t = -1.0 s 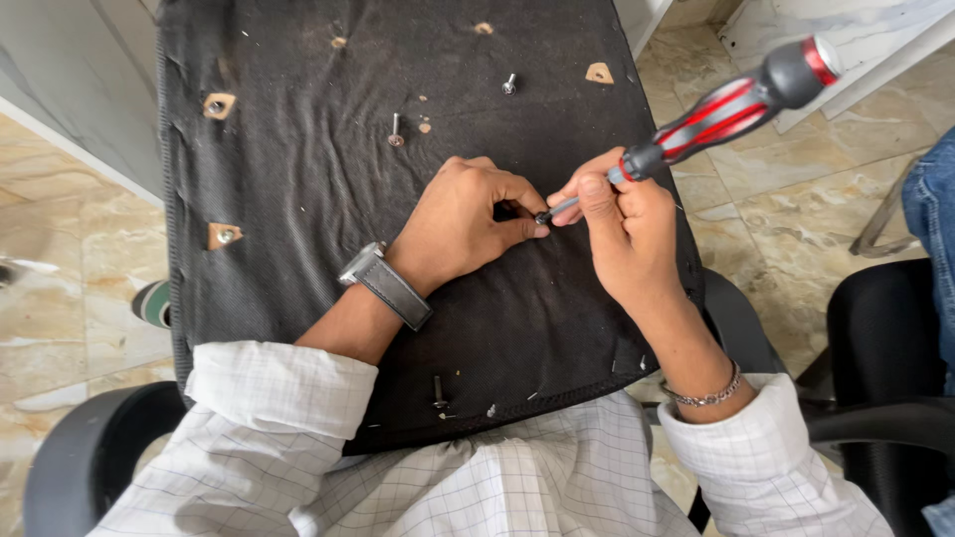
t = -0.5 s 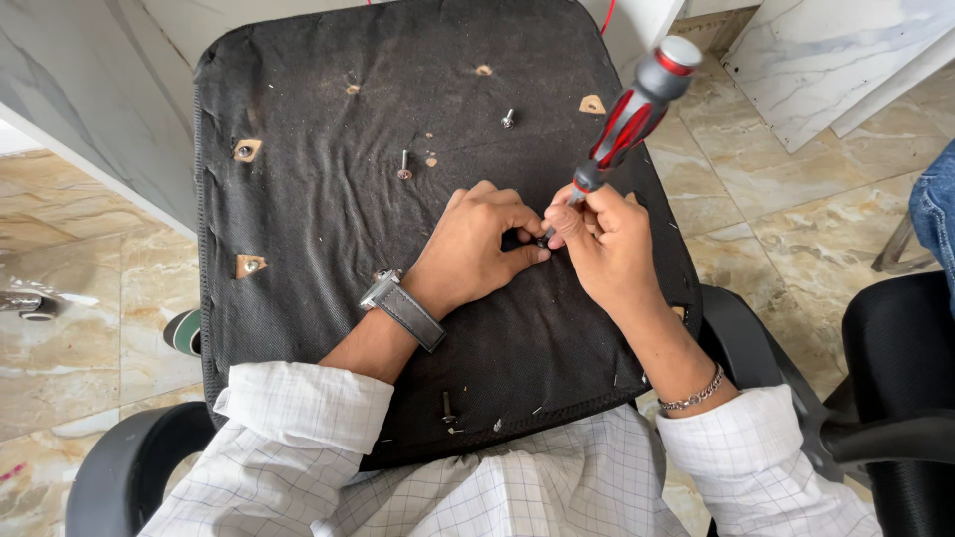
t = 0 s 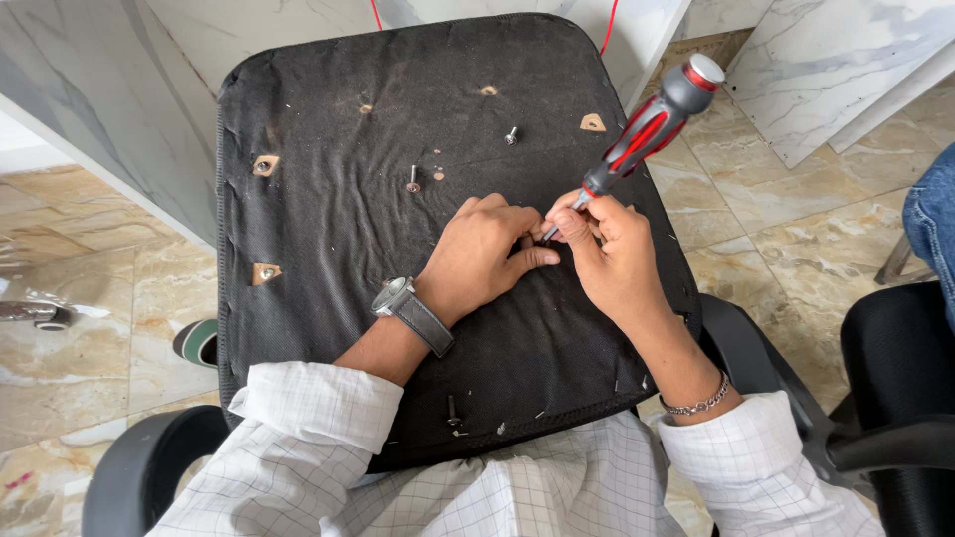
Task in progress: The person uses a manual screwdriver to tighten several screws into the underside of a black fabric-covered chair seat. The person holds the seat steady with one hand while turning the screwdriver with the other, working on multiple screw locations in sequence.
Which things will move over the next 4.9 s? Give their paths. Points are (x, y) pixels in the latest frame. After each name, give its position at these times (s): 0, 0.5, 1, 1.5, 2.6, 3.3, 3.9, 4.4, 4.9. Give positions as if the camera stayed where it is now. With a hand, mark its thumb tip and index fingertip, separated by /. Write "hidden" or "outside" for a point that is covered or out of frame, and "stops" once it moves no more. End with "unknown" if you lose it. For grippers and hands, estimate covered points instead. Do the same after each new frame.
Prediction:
red and grey screwdriver: (639, 142) (579, 141) (624, 188) (637, 166) (611, 177) (618, 152) (608, 157) (631, 185) (617, 153)
right hand: (556, 214)/(550, 218) (535, 230)/(549, 231) (557, 237)/(560, 231) (558, 235)/(557, 229) (548, 244)/(552, 237) (560, 236)/(546, 230) (551, 242)/(549, 237) (549, 242)/(542, 231) (549, 235)/(541, 225)

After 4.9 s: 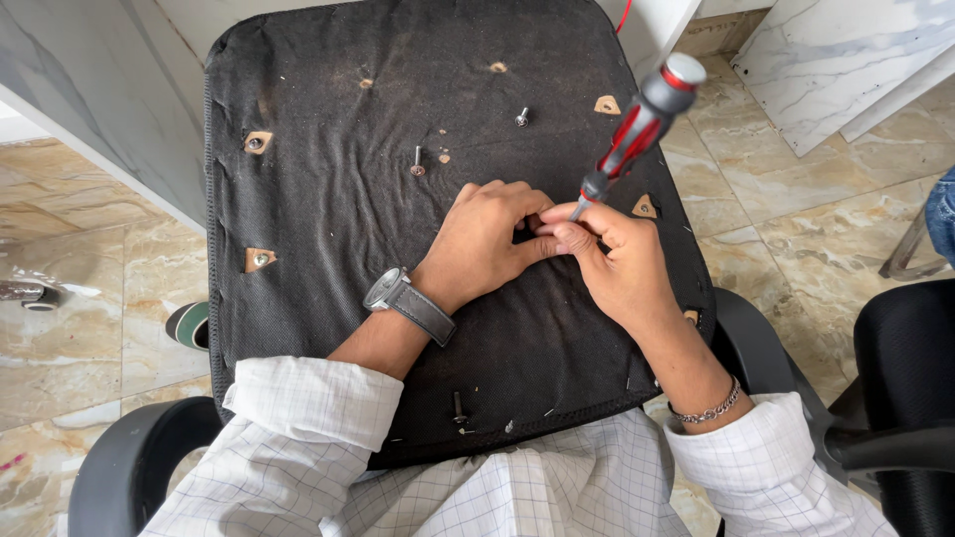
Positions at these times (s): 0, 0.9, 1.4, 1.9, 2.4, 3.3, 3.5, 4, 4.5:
red and grey screwdriver: (630, 142) (626, 177) (637, 175) (649, 165) (631, 168) (630, 171) (613, 155) (635, 144) (632, 147)
right hand: (556, 226)/(547, 216) (551, 237)/(560, 228) (553, 236)/(562, 229) (560, 230)/(560, 224) (556, 231)/(564, 222) (555, 232)/(560, 224) (560, 231)/(551, 224) (566, 222)/(554, 215) (562, 227)/(556, 225)

